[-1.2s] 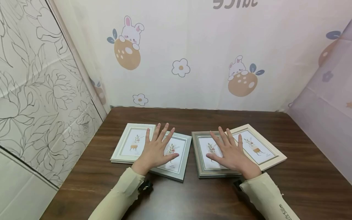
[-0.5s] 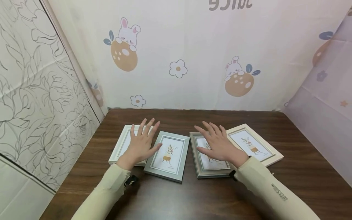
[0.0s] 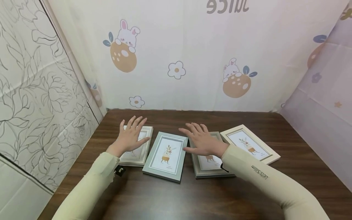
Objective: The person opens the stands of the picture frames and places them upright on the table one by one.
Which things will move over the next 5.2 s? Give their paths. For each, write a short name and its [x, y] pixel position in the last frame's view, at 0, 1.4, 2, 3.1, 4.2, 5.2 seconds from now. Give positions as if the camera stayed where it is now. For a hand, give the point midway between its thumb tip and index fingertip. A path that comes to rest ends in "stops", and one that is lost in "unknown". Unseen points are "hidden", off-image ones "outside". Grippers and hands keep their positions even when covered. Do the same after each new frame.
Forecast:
white picture frame: [134, 149] [134, 149] [132, 143] [131, 140] [132, 132] [146, 123]
left hand: [152, 128] [142, 127] [139, 125] [135, 118] [134, 111] [149, 101]
right hand: [187, 140] [179, 147] [181, 145] [189, 141] [198, 131] [205, 124]

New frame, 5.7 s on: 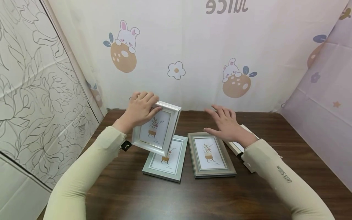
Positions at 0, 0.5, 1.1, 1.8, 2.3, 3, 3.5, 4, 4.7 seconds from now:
white picture frame: [155, 126] [164, 132] [167, 130] [174, 124] [177, 123] [179, 123] [181, 125] [183, 126] [186, 128]
left hand: [164, 104] [174, 110] [178, 114] [179, 116] [178, 121] [177, 126] [176, 129] [177, 130] [180, 131]

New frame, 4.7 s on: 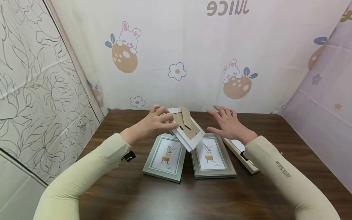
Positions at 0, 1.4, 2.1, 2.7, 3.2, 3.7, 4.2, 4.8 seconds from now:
white picture frame: [186, 128] [191, 133] [191, 134] stops
left hand: [180, 132] [185, 135] [184, 138] stops
right hand: [214, 120] [198, 115] [198, 116] [202, 115] [205, 115] stops

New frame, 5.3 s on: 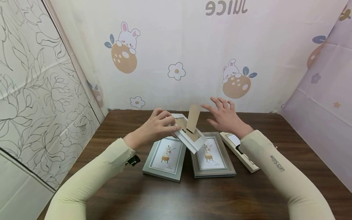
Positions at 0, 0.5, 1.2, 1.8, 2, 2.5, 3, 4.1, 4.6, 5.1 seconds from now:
white picture frame: [188, 132] [184, 125] [180, 119] [177, 120] [176, 121] [176, 123] [177, 124] [177, 114] [177, 109] [176, 111]
left hand: [183, 133] [182, 126] [179, 117] [178, 112] [178, 110] [179, 108] [180, 107] [182, 96] [183, 91] [182, 93]
right hand: [211, 113] [215, 114] [217, 118] [212, 125] [209, 128] [202, 132] [200, 130] [200, 121] [199, 115] [196, 116]

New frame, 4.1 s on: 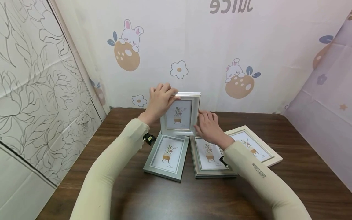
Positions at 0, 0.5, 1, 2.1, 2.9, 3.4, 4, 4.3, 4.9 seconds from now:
left hand: [184, 96] [185, 90] [185, 93] [183, 93] [182, 94] [183, 94] [184, 97] [183, 101] [182, 114]
right hand: [202, 121] [201, 115] [198, 116] [197, 117] [197, 116] [197, 116] [200, 117] [203, 118] [205, 122]

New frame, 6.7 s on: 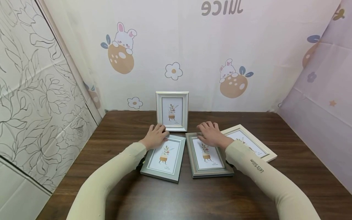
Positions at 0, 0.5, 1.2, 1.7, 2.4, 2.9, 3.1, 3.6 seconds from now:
pale blue-green picture frame: [164, 156] [164, 152] [166, 146] [167, 143] [169, 132] [169, 127] [173, 128] [172, 125]
left hand: [173, 138] [171, 132] [171, 124] [171, 120] [170, 112] [171, 108] [173, 109] [176, 112]
right hand: [203, 132] [204, 131] [206, 127] [208, 124] [210, 122] [212, 121] [212, 121] [215, 120]

